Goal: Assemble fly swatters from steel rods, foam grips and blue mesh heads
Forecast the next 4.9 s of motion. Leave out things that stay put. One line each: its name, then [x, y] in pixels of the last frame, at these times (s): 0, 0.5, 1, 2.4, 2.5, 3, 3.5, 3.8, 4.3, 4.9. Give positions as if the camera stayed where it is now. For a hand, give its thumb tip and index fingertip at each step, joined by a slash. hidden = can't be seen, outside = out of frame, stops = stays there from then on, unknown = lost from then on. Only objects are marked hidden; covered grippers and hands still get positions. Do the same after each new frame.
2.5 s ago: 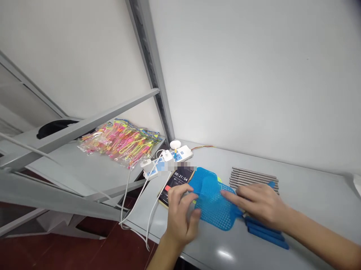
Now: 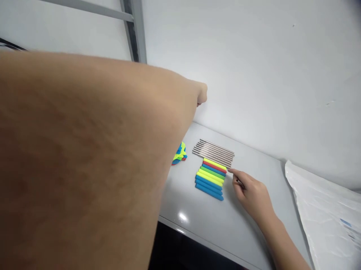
steel rod: [239, 182] [237, 182] [235, 183] [289, 182] [292, 175] [256, 167] [257, 165] [281, 159] [261, 166] [249, 163]
blue foam grip: hidden hidden hidden [247, 173] [246, 171] [231, 169] [234, 174] [251, 169] [234, 191] [225, 181]
right hand: [240, 182]/[230, 173] [237, 182]/[228, 172] [236, 182]/[226, 172] [299, 169]/[278, 157] [309, 166]/[276, 154] [263, 156]/[247, 167] [267, 149]/[258, 166] [297, 141]/[287, 159] [270, 145]/[272, 168] [272, 140]/[262, 163]

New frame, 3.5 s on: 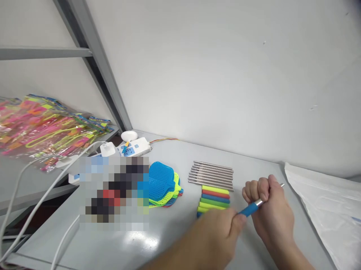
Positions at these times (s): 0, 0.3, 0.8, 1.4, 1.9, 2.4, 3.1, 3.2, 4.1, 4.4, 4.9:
steel rod: [265, 198] [292, 192] [275, 208] [262, 207] [258, 203] [258, 213] [242, 214] [245, 209] [268, 216] [275, 218] [250, 222]
blue foam grip: [243, 214] [260, 206] [251, 252] [236, 236] [228, 225] [212, 211] [212, 209] [213, 206] [170, 242] [214, 200] [208, 204]
left hand: [244, 214]/[237, 236] [271, 211]/[255, 223] [246, 234]/outside [239, 216]/[233, 248] [228, 219]/[223, 239] [214, 215]/[202, 227] [236, 220]/[216, 215] [244, 214]/[225, 224] [199, 218]/[178, 246] [230, 203]/[225, 202] [227, 204]/[218, 202]
right hand: [270, 174]/[267, 198] [302, 166]/[299, 192] [276, 177]/[286, 209] [276, 170]/[273, 202] [267, 169]/[267, 198] [356, 211]/[318, 170] [234, 215]/[234, 222] [245, 206]/[241, 214] unknown

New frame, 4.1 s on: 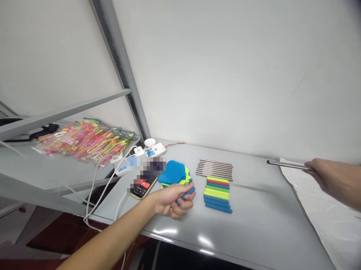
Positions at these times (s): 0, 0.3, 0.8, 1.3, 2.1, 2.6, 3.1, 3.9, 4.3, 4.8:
steel rod: [248, 188] [253, 189] [232, 192] [231, 183] [248, 187] [221, 156] [214, 160] stops
blue foam grip: [185, 196] [209, 173] [208, 179] [202, 173] [222, 196] [216, 187] [215, 186] [211, 183] [217, 214] [222, 214]
left hand: [201, 184]/[190, 199] [217, 173]/[217, 175] [219, 178]/[215, 179] [212, 170]/[208, 175] [232, 195]/[229, 196] [224, 194]/[221, 191] [219, 190]/[218, 188] [209, 182]/[209, 181] [217, 216]/[217, 214] [209, 213]/[209, 207]

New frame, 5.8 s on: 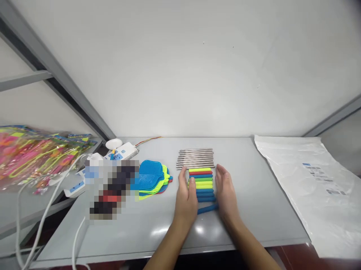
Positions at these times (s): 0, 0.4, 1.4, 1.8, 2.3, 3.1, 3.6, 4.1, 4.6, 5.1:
left hand: [191, 178]/[186, 166] [193, 177]/[188, 167] [194, 210]/[188, 190] [195, 211]/[188, 189] [201, 203]/[190, 177] [198, 192]/[188, 171] [196, 202]/[185, 177] [196, 210]/[188, 187] [194, 208]/[191, 189] [193, 208]/[190, 189]
right hand: [227, 175]/[219, 165] [220, 173]/[214, 165] [205, 211]/[216, 184] [205, 215]/[216, 184] [211, 192]/[214, 172] [207, 188]/[210, 171] [214, 196]/[215, 176] [215, 208]/[215, 185] [212, 207]/[213, 185] [209, 206]/[214, 184]

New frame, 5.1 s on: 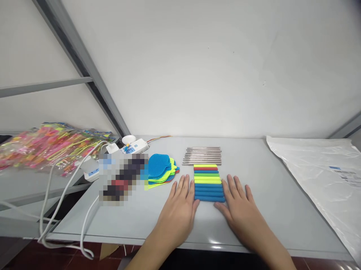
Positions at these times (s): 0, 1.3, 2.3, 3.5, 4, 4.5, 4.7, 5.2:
steel rod: [204, 148] [204, 148] [204, 148] [202, 143] [245, 150] [252, 151] [256, 152] [267, 147]
blue foam grip: [210, 200] [210, 200] [210, 200] [210, 200] [210, 201] [208, 207] [240, 194] [254, 197]
left hand: [199, 201]/[196, 182] [208, 212]/[194, 181] [204, 205]/[194, 180] [198, 203]/[194, 181] [196, 207]/[195, 198] [210, 198]/[212, 195] [248, 187]/[245, 184] [274, 199]/[269, 195]
right hand: [216, 202]/[222, 181] [230, 203]/[237, 183] [233, 205]/[236, 184] [200, 144]/[201, 144] [238, 151]/[238, 149] [249, 147]/[244, 151] [256, 143]/[249, 148] [271, 133]/[269, 147]

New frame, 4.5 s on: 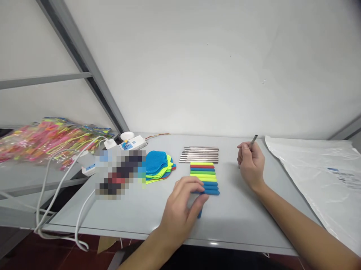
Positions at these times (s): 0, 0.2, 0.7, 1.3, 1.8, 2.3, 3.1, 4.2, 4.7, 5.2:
steel rod: [248, 150] [253, 151] [264, 146] [308, 173] [311, 178] [321, 182] [314, 181] [291, 175] [242, 208] [221, 197]
blue foam grip: [201, 204] [234, 192] [248, 196] [250, 199] [251, 199] [252, 200] [252, 199] [244, 193] [190, 206] [186, 204]
left hand: [203, 195]/[205, 192] [241, 185]/[238, 182] [267, 198]/[263, 194] [263, 200]/[262, 207] [264, 199]/[262, 209] [265, 201]/[262, 211] [267, 201]/[261, 212] [268, 198]/[263, 203] [168, 164]/[190, 179] [159, 167]/[183, 184]
right hand: [245, 145]/[240, 150] [252, 142]/[245, 147] [268, 132]/[266, 146] [303, 151]/[314, 182] [299, 155]/[311, 188] [317, 157]/[321, 191] [325, 157]/[324, 189] [298, 151]/[293, 163] [255, 178]/[244, 208] [226, 175]/[220, 197]

